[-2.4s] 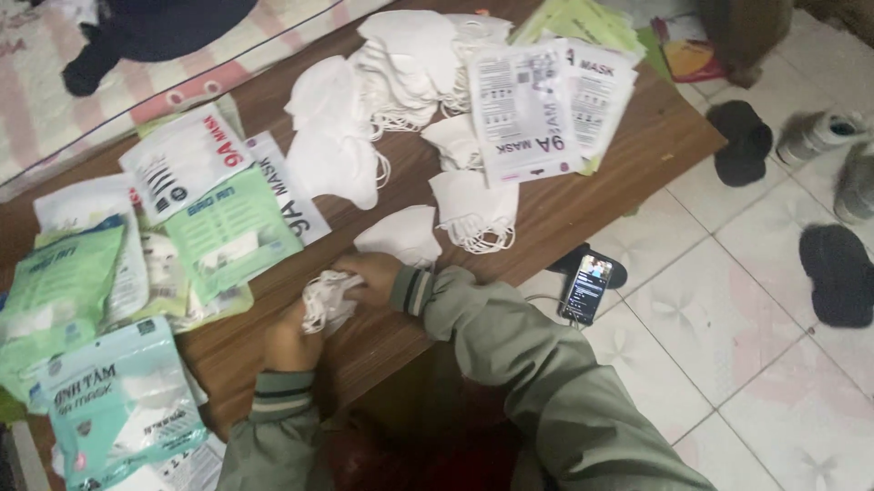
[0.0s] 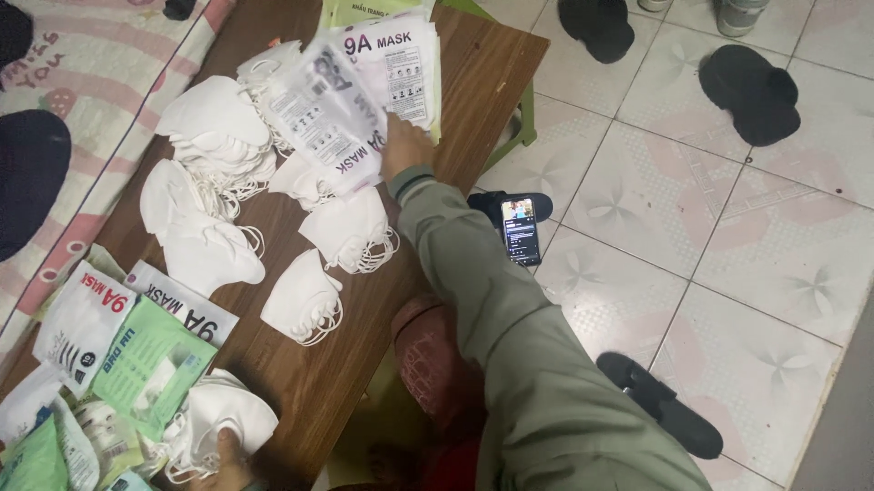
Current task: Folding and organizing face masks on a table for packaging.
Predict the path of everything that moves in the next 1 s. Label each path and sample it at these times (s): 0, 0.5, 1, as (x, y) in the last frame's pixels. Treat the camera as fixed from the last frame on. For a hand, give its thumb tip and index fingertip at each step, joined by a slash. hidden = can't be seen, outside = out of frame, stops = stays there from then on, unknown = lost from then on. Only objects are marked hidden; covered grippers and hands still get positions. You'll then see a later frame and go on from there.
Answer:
translucent 9A mask bag: (328, 116) (141, 383) (239, 409)
right hand: (388, 145)/(388, 116) (250, 336)/(240, 329) (242, 361)/(243, 342)

